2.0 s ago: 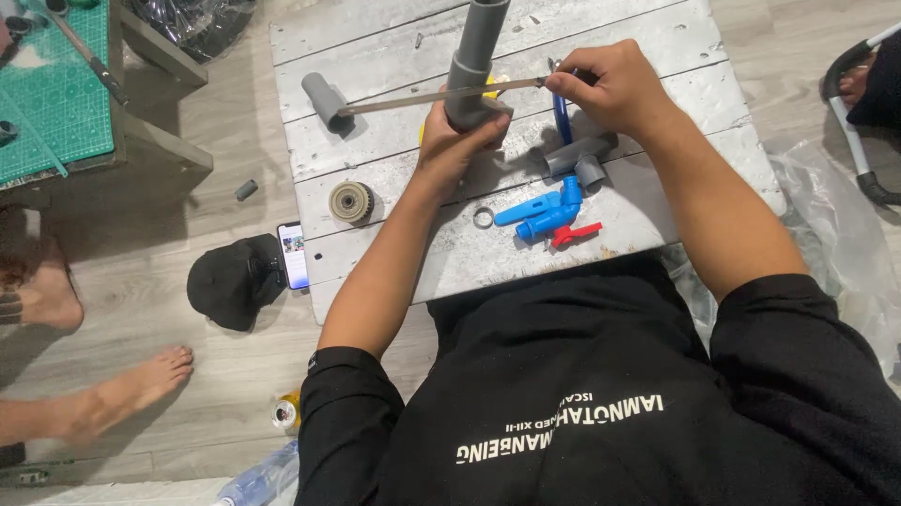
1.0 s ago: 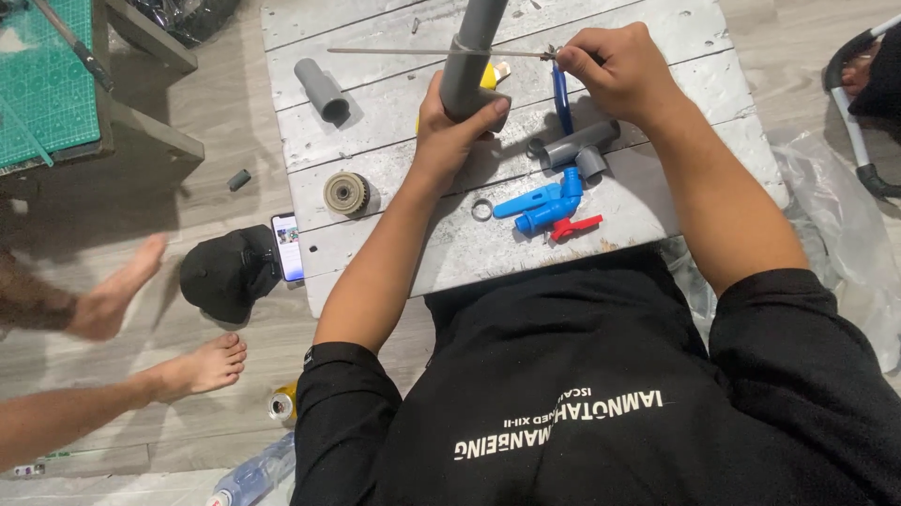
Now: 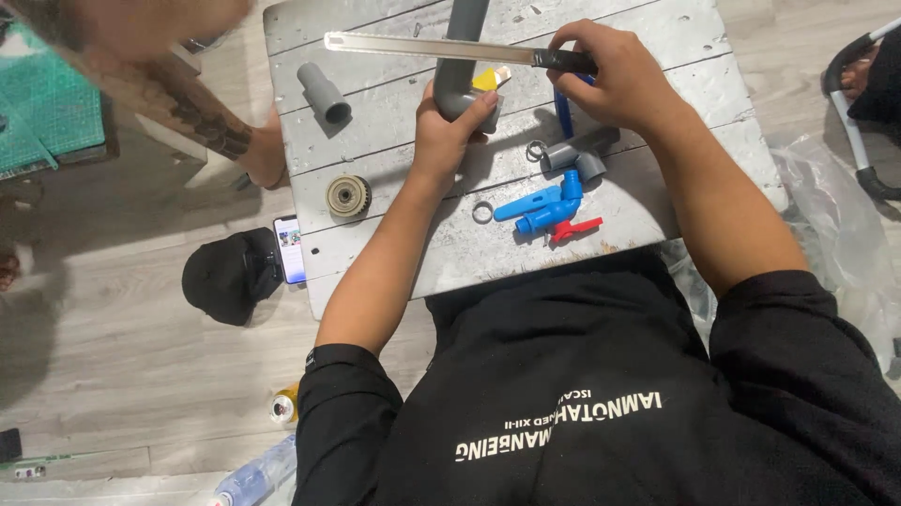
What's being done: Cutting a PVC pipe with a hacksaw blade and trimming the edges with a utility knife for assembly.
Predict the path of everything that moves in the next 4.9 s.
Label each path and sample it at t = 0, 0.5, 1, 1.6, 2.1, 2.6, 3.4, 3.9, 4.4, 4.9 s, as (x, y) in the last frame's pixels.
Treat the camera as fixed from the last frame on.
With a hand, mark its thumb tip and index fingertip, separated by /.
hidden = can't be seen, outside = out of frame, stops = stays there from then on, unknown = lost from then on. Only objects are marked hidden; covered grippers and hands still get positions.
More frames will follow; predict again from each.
gray PVC pipe with elbow fittings: (456, 67) (458, 67) (458, 66) (456, 63) (452, 62) (430, 57) (399, 52) (422, 51) (454, 57) (404, 52)
hacksaw blade with black handle: (462, 51) (462, 49) (461, 48) (458, 40) (457, 37) (461, 35) (478, 7) (467, 16) (440, 23) (465, 11)
left hand: (491, 99)/(472, 81) (491, 98)/(472, 83) (491, 99)/(471, 84) (488, 97)/(468, 82) (483, 92)/(467, 83) (456, 75)/(452, 79) (417, 65)/(427, 66) (444, 71)/(443, 73) (472, 85)/(469, 83) (428, 68)/(431, 68)
right hand: (556, 74)/(555, 48) (557, 77)/(564, 47) (553, 76)/(563, 49) (552, 66)/(556, 52) (552, 70)/(560, 49) (562, 67)/(557, 46) (604, 13)/outside (585, 24)/(598, 11) (564, 42)/(577, 24) (592, 16)/outside

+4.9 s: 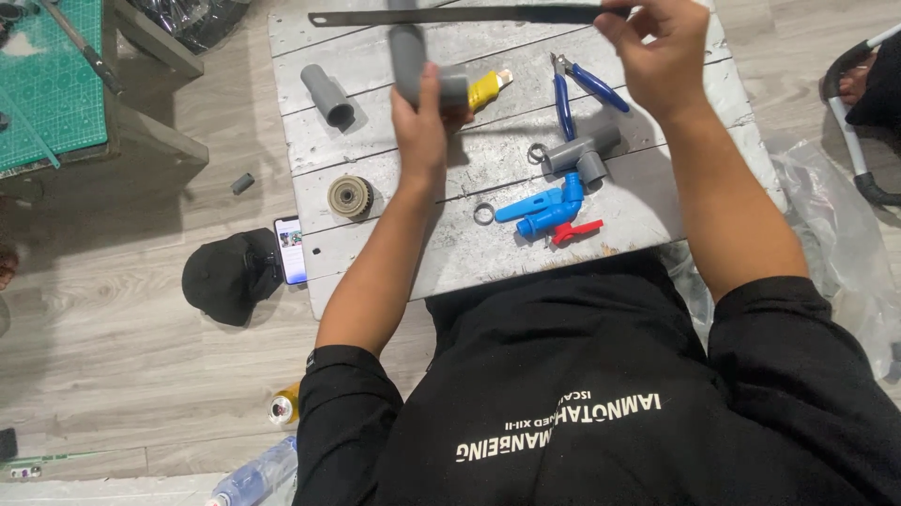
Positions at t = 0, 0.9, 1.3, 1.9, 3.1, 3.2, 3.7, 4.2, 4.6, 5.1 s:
gray PVC pipe with elbow fittings: (408, 53) (407, 54) (499, 76) (452, 66) (482, 73) (445, 60) (442, 58) (419, 53) (472, 67) (392, 51)
hacksaw blade with black handle: (469, 14) (460, 17) (462, 86) (433, 43) (426, 35) (452, 15) (450, 21) (488, 19) (435, 29) (476, 21)
left hand: (432, 69)/(434, 71) (431, 71)/(431, 66) (507, 111)/(492, 86) (474, 86)/(462, 76) (498, 107)/(479, 85) (466, 93)/(456, 78) (463, 83)/(458, 73) (437, 76)/(435, 68) (490, 98)/(478, 91) (408, 71)/(414, 69)
right hand: (594, 20)/(604, 1) (585, 33)/(593, 19) (570, 46)/(579, 27) (566, 52)/(574, 32) (566, 52)/(570, 38) (566, 49)/(573, 32) (562, 56)/(566, 43) (579, 38)/(589, 25) (561, 57)/(568, 39) (575, 43)/(580, 26)

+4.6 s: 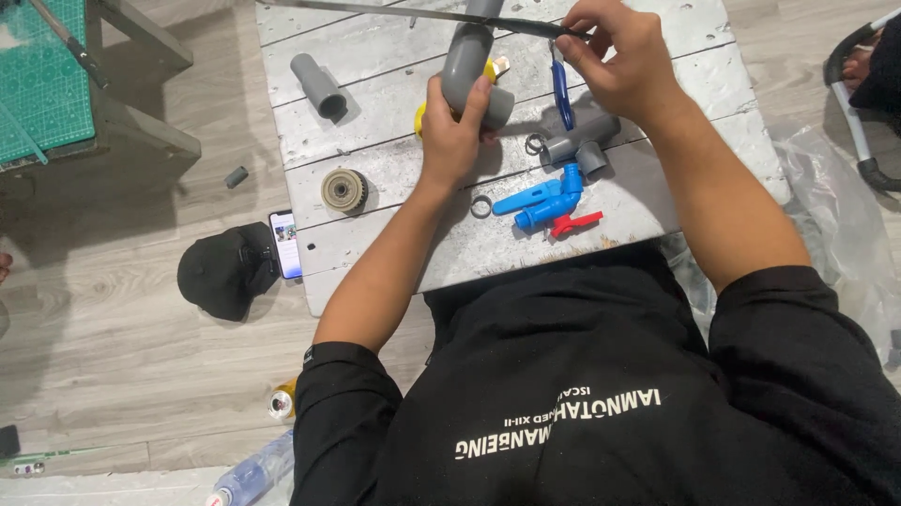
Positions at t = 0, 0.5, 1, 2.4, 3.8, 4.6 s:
gray PVC pipe with elbow fittings: (467, 53) (384, 38) (457, 49) (434, 45) (424, 42) (423, 42)
hacksaw blade with black handle: (429, 14) (471, 5) (429, 11) (454, 10) (527, 11) (478, 14)
left hand: (486, 86)/(474, 79) (401, 59)/(408, 56) (474, 78)/(469, 70) (451, 70)/(452, 71) (435, 71)/(435, 55) (438, 71)/(431, 52)
right hand: (560, 42)/(568, 23) (576, 27)/(581, 9) (569, 40)/(571, 21) (555, 46)/(555, 25) (560, 42)/(563, 22) (551, 55)/(551, 34)

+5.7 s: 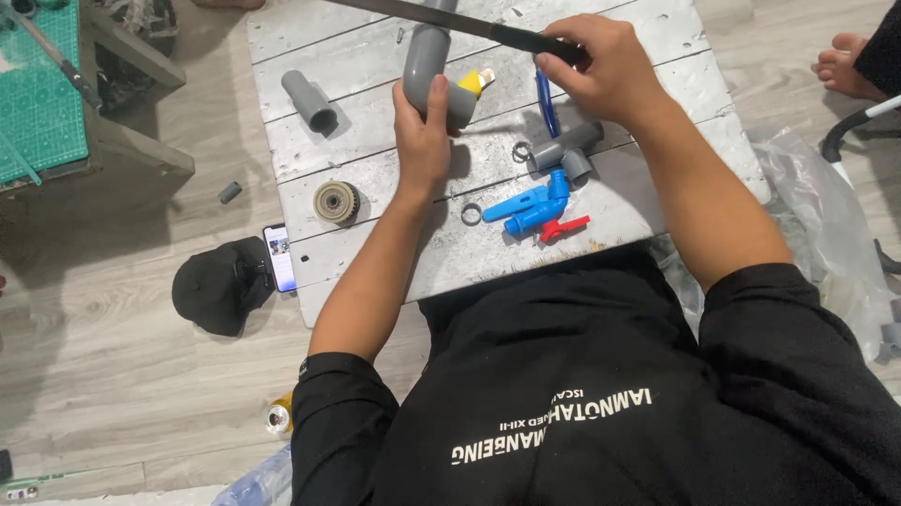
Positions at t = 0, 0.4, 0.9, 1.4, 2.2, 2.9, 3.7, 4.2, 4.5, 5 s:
gray PVC pipe with elbow fittings: (427, 53) (396, 45) (436, 49) (444, 55) (394, 52) (422, 66) (452, 59) (443, 71) stops
hacksaw blade with black handle: (443, 20) (438, 17) (450, 21) (440, 23) (452, 37) (463, 52) (440, 64) (430, 75) stops
left hand: (439, 82)/(432, 72) (405, 79)/(401, 66) (435, 88)/(435, 81) (443, 90)/(443, 86) (391, 76)/(403, 70) (432, 95)/(433, 88) (473, 85)/(455, 71) (444, 81)/(444, 79) (444, 78)/(442, 83) (471, 92)/(448, 83)
right hand: (542, 60)/(541, 39) (548, 61)/(543, 49) (563, 40)/(561, 70) (540, 58)/(552, 75) (543, 73)/(544, 69) (532, 84)/(540, 81) (533, 81)/(537, 80) (522, 92)/(531, 91) (520, 98)/(527, 94) (531, 82)/(529, 85)

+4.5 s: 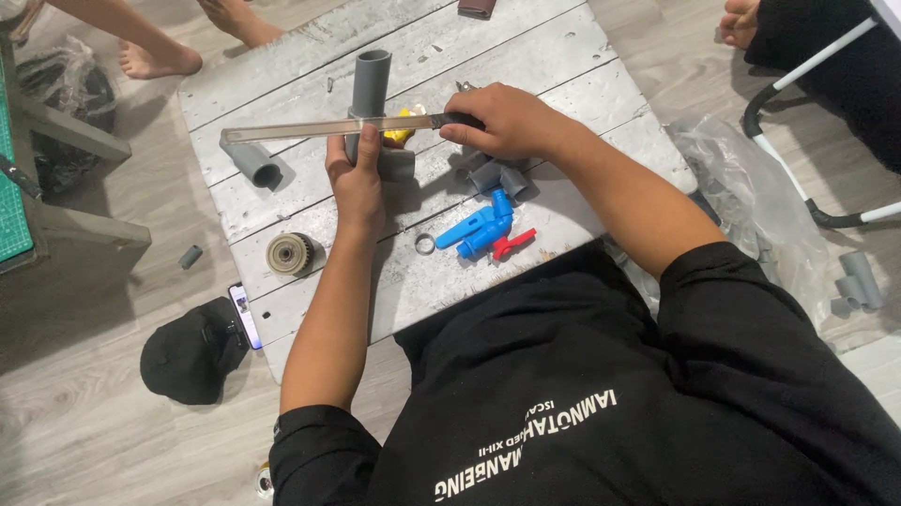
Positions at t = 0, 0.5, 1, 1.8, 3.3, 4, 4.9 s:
gray PVC pipe with elbow fittings: (366, 121) (370, 120) (378, 122) (385, 121) (379, 133) (354, 132) (341, 138)
hacksaw blade with black handle: (355, 126) (355, 122) (361, 132) (366, 130) (395, 115) hidden (403, 108)
left hand: (367, 127)/(370, 129) (394, 137)/(374, 129) (401, 146)/(375, 127) (407, 146)/(379, 126) (407, 144)/(374, 122) (381, 132)/(353, 111) (366, 142)/(334, 116)
right hand: (445, 133)/(453, 127) (451, 118)/(452, 119) (445, 128)/(454, 120) (449, 136)/(457, 128) (447, 124)/(457, 119) (446, 77)/(474, 100) (431, 113)/(461, 123)

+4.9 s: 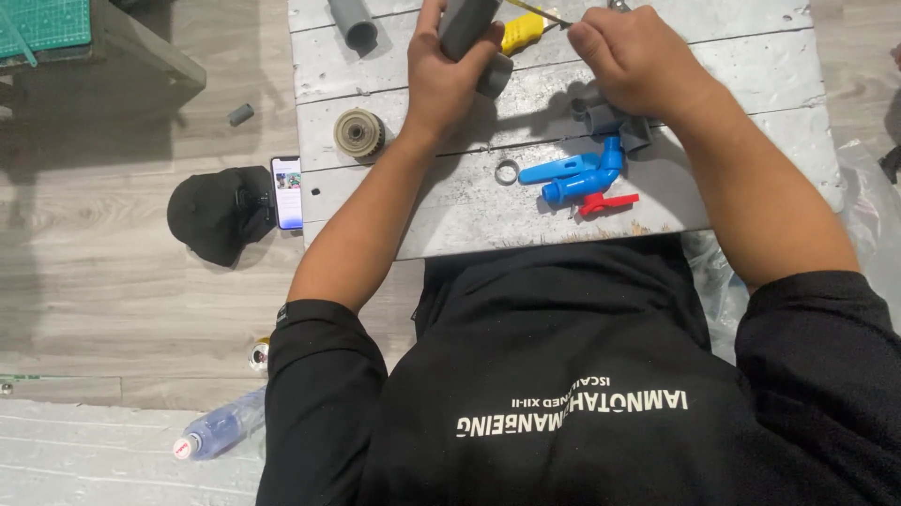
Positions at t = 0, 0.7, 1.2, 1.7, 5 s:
gray PVC pipe with elbow fittings: (467, 22) (464, 29) (445, 24) (476, 23) (503, 30)
blue-handled cutting pliers: (621, 64) (621, 64) (621, 64) (621, 64) (640, 22)
left hand: (492, 38)/outside (486, 37)/(467, 5) (470, 22)/outside (504, 44)/outside (478, 24)/(484, 21)
right hand: (575, 28)/(596, 55) (598, 22)/(611, 30) (610, 20)/(626, 24) (595, 42)/(647, 13) (618, 4)/(612, 21)

